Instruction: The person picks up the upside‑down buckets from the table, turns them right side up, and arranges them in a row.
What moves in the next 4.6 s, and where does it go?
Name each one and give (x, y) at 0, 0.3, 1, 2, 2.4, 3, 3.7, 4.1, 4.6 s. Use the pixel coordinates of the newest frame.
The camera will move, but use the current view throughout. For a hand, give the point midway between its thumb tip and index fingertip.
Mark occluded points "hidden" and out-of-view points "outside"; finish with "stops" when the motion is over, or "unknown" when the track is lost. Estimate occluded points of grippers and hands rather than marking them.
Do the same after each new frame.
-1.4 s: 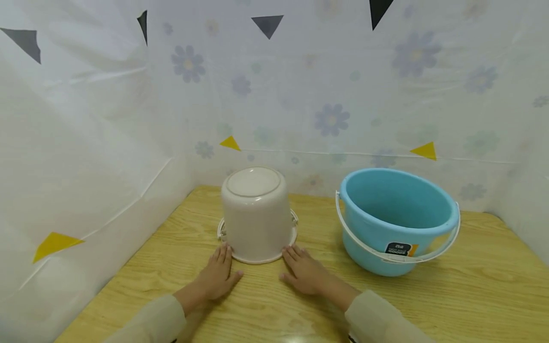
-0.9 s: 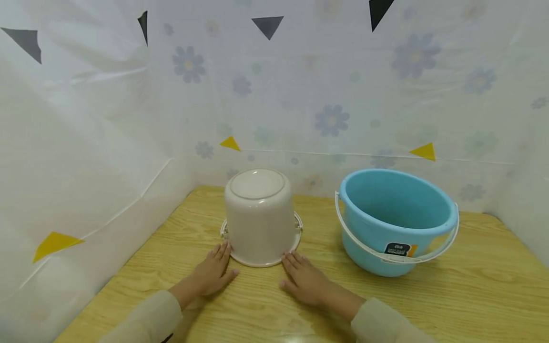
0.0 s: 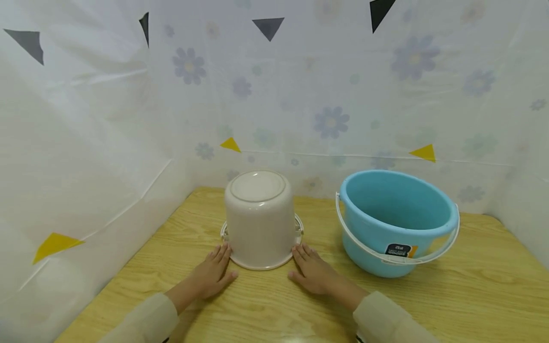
left hand: (236, 260) (235, 264) (233, 268) (230, 258) (236, 253) (236, 252) (234, 252) (232, 249) (229, 241)
right hand: (293, 261) (294, 265) (295, 272) (305, 262) (304, 255) (301, 253) (300, 253) (302, 248) (303, 240)

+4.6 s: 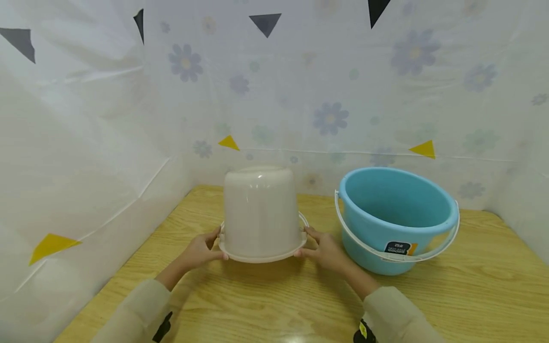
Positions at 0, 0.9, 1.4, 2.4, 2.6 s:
beige plastic bucket: (261, 214) (262, 195) (261, 194) (258, 200) (258, 201)
left hand: (227, 240) (223, 223) (228, 223) (217, 200) (217, 198)
right hand: (301, 239) (302, 227) (303, 218) (303, 203) (301, 204)

